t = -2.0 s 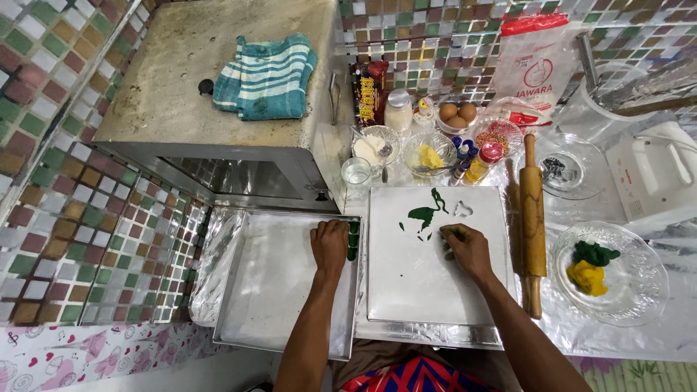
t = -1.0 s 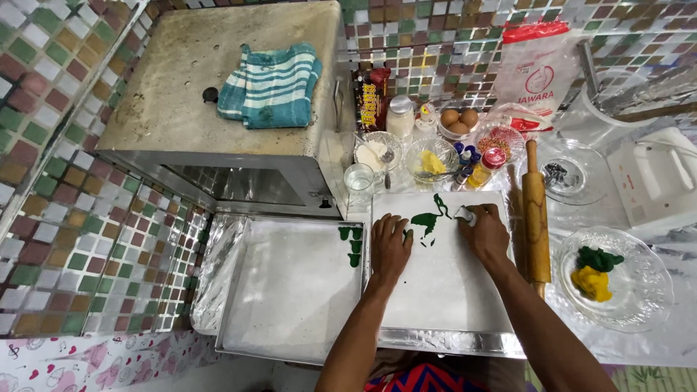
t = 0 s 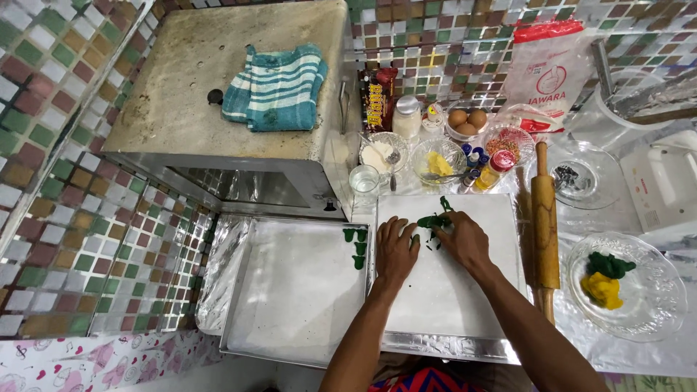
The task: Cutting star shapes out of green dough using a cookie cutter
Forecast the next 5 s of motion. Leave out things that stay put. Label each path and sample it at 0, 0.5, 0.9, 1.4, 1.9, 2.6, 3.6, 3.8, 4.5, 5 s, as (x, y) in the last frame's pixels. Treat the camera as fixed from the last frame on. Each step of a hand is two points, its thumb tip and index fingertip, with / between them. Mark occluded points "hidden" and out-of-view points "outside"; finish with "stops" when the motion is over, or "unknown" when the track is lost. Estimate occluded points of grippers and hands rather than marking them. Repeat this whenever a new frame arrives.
right hand: (437, 229)/(440, 217) (436, 228)/(438, 217) (436, 217)/(430, 210) (432, 214)/(434, 209) (431, 218)/(437, 218) (434, 218)/(439, 218) (435, 231)/(430, 209) stops

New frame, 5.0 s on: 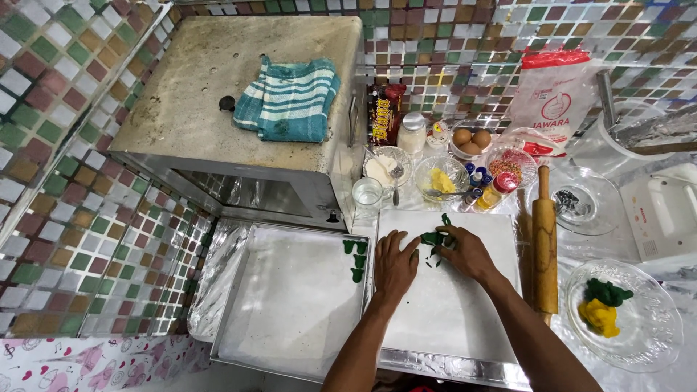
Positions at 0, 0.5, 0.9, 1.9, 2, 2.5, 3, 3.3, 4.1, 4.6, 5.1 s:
right hand: (439, 248)/(436, 228) (438, 247)/(436, 227) (438, 247)/(436, 227) (440, 247)/(436, 231) (440, 247)/(436, 232) (435, 248)/(434, 234) (436, 249)/(436, 232) (439, 245)/(437, 229) (432, 242)/(431, 244) stops

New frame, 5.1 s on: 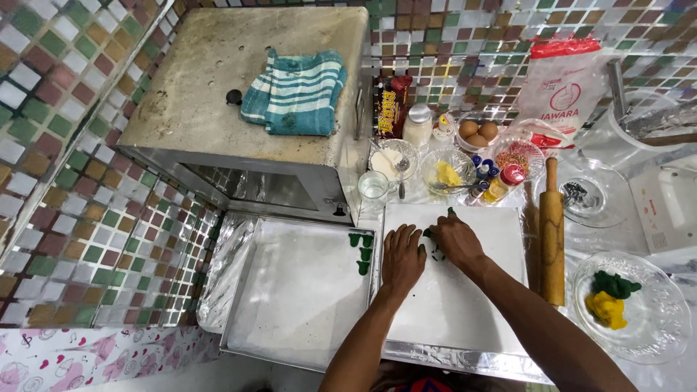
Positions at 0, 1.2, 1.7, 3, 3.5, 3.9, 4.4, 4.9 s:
right hand: (436, 235)/(436, 238) (450, 238)/(447, 223) (443, 243)/(442, 229) (439, 235)/(438, 230) (440, 234)/(438, 223) (451, 232)/(446, 223) (446, 235)/(443, 228) (453, 237)/(445, 218)

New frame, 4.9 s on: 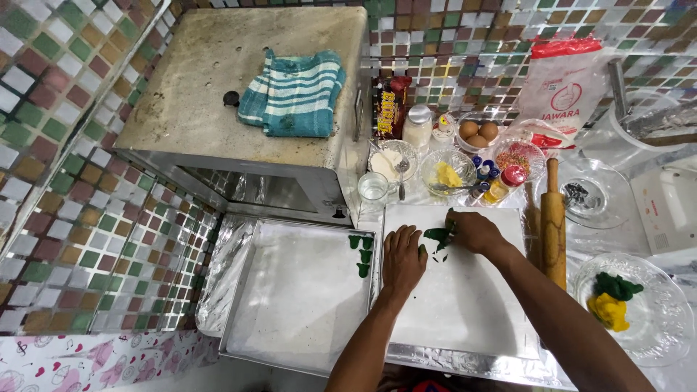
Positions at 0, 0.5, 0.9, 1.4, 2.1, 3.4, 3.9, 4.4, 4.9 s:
small metal cookie cutter: (450, 229) (453, 227) (447, 229) (475, 231) stops
flattened green dough sheet: (437, 234) (437, 234) (437, 234) (437, 234) (437, 234) (445, 235) (455, 243) stops
left hand: (422, 244)/(421, 233) (423, 243)/(422, 232) (423, 242)/(422, 232) (422, 243)/(422, 232) (423, 244)/(422, 232) (422, 244)/(422, 233) (423, 245)/(422, 233) (428, 242)/(427, 229) (449, 248)/(448, 237)
right hand: (454, 240)/(445, 221) (452, 231)/(442, 222) (441, 239)/(440, 222) (471, 242)/(478, 223) (440, 255)/(442, 244) (466, 231)/(460, 231) (468, 234)/(464, 236) (473, 235)/(472, 234) (471, 235)/(467, 232)

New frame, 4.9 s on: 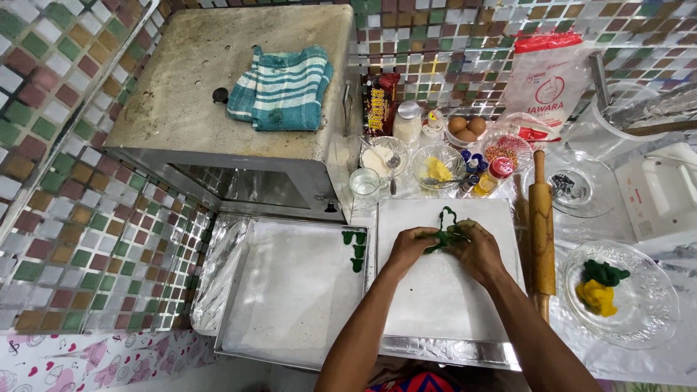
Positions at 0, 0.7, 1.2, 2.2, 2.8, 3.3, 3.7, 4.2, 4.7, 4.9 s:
flattened green dough sheet: (445, 237) (438, 244) (442, 238) (447, 238) (437, 240) (441, 241) (441, 240) (429, 238) stops
left hand: (439, 240)/(438, 229) (432, 239)/(430, 227) (432, 243)/(429, 231) (428, 238)/(430, 229) (433, 232)/(429, 226) (436, 238)/(429, 223) (434, 236)/(428, 223) stops
right hand: (459, 225)/(455, 223) (442, 232)/(442, 229) (450, 231)/(449, 222) (448, 229)/(446, 228) (445, 240)/(442, 227) (445, 236)/(444, 226) (448, 234)/(447, 226) (452, 237)/(448, 227) (434, 241)/(434, 226) (435, 242)/(435, 225)

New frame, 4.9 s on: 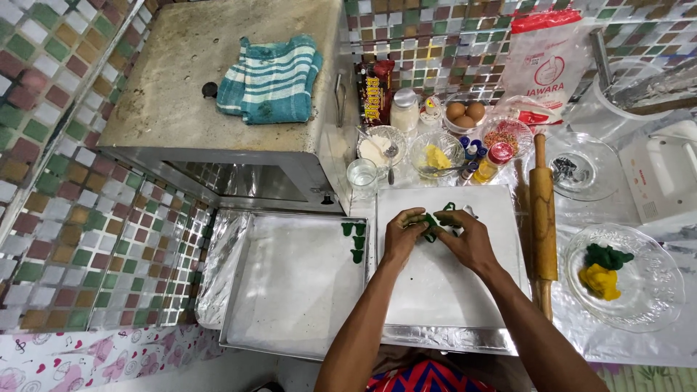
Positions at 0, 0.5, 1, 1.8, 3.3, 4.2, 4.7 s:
green dough cut-out shape: hidden hidden hidden (403, 223) (340, 234) (345, 241) (345, 240)
left hand: (428, 224)/(423, 208) (429, 223)/(427, 209) (431, 226)/(430, 212) (407, 227)/(405, 214) (337, 237)/(336, 224) (341, 242)/(341, 224) (343, 244)/(340, 223)
right hand: (435, 230)/(434, 213) (443, 226)/(432, 214) (451, 229)/(439, 218) (433, 243)/(429, 229) stops

